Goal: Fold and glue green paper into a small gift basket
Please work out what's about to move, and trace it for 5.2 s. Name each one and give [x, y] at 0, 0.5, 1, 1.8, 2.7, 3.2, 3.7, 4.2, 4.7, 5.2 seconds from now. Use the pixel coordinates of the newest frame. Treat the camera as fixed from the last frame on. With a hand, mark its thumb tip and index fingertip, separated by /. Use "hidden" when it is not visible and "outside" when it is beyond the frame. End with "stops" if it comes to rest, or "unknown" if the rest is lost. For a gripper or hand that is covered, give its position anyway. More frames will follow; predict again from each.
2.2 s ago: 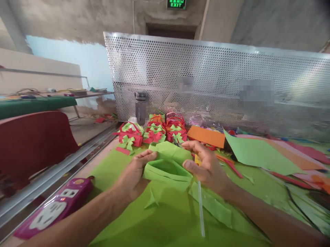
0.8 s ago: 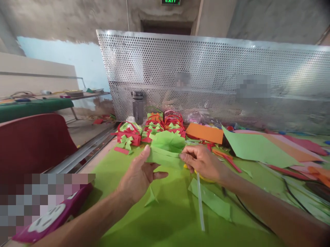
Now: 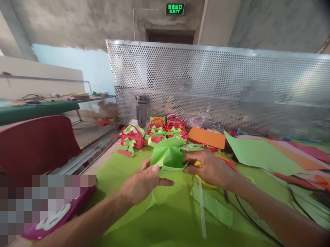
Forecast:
green paper basket with handle: [169, 155] [168, 159] [167, 158] [163, 156] [166, 155] [168, 155] [165, 152] [171, 145] [175, 143] [169, 148]
left hand: [161, 165]/[167, 155] [163, 175]/[164, 160] [165, 160]/[164, 155] [164, 159]/[162, 152] [160, 155]/[162, 155] [163, 156]/[163, 154] [161, 155]/[158, 151] [158, 154]/[150, 152] [163, 159]/[152, 155] [170, 164]/[169, 152]
right hand: [184, 169]/[181, 171] [182, 167]/[186, 170] [183, 161]/[186, 157] [183, 161]/[187, 161] [182, 159]/[188, 163] [184, 158]/[190, 162] [180, 160]/[186, 160] [186, 154]/[193, 158] [187, 152]/[194, 155] [182, 159]/[187, 160]

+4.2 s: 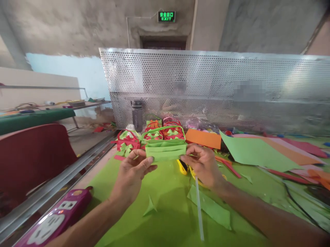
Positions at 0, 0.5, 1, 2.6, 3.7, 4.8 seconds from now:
green paper basket with handle: [166, 149] [169, 146] [164, 151] [176, 170] [172, 178] [171, 180]
left hand: [153, 158]/[145, 157] [158, 163]/[147, 159] [164, 168]/[164, 156] [174, 186]/[175, 163] [174, 188]/[177, 166] [176, 190]/[176, 167]
right hand: [181, 156]/[188, 160] [181, 154]/[189, 157] [177, 161]/[183, 162] [169, 181]/[183, 192] [165, 188]/[165, 192] [169, 181]/[173, 193]

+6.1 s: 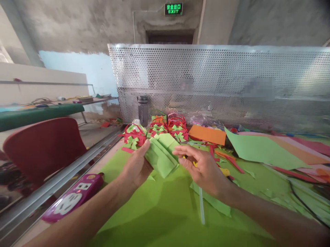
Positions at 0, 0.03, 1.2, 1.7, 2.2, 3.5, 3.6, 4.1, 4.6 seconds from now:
green paper basket with handle: [163, 154] [163, 155] [163, 155] [164, 159] [164, 159] [165, 161] [165, 161] [166, 164] [170, 153]
left hand: [152, 142]/[160, 141] [151, 142]/[159, 142] [150, 143]/[162, 143] [150, 143]/[163, 140] [150, 144]/[162, 143] [151, 143]/[161, 144] [152, 143]/[162, 144] [156, 145]/[167, 150] [159, 146]/[168, 151]
right hand: [179, 158]/[173, 150] [180, 158]/[174, 149] [170, 182]/[165, 155] [169, 191]/[161, 165] [171, 185]/[169, 181] [169, 191]/[166, 182] [169, 191]/[169, 189] [168, 186]/[168, 190] [174, 177]/[176, 187]

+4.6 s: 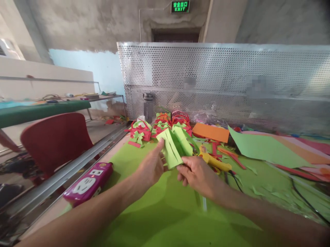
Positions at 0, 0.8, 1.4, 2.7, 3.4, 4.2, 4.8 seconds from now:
green paper basket with handle: [175, 145] [175, 150] [174, 153] [178, 153] [177, 154] [174, 146] [173, 142]
left hand: [165, 139]/[173, 144] [177, 154]/[176, 155] [179, 157]/[178, 157] [177, 155]/[177, 158] [178, 156]/[176, 157] [174, 151]/[172, 147] [175, 150]/[171, 140]
right hand: [178, 167]/[180, 175] [183, 172]/[181, 178] [183, 177]/[180, 179] [185, 173]/[181, 178] [185, 178]/[183, 182] [181, 170]/[178, 169] [184, 149]/[186, 142]

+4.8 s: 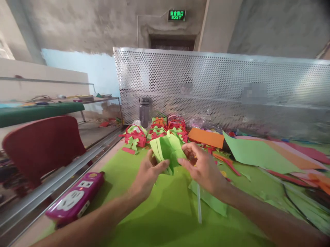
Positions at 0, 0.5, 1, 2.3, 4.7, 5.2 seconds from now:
green paper basket with handle: [168, 151] [165, 155] [167, 154] [168, 153] [172, 180] [175, 177]
left hand: [170, 159]/[166, 149] [175, 165]/[168, 150] [172, 163]/[165, 149] [169, 159]/[162, 144] [171, 162]/[167, 169] [169, 157]/[167, 163]
right hand: [180, 159]/[181, 151] [176, 165]/[176, 167] [183, 158]/[183, 146] [181, 155]/[181, 154] [185, 170]/[171, 165] [178, 167]/[174, 157]

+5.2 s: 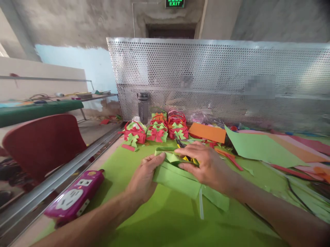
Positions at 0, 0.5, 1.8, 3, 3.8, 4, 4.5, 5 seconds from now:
green paper basket with handle: [175, 174] [177, 173] [171, 160] [170, 158] [171, 157] [172, 157] [178, 156] [175, 177]
left hand: [169, 154]/[167, 160] [173, 159]/[177, 159] [164, 148]/[162, 149] [163, 148]/[159, 150] [167, 149]/[162, 152] [166, 149]/[162, 153] [151, 137]/[150, 140] [174, 168]/[179, 167]
right hand: [179, 164]/[174, 153] [178, 161]/[177, 163] [189, 146]/[188, 143] [195, 151]/[185, 149] [184, 153]/[182, 135] [185, 153]/[184, 131] [190, 148]/[185, 132] [181, 165]/[173, 144]

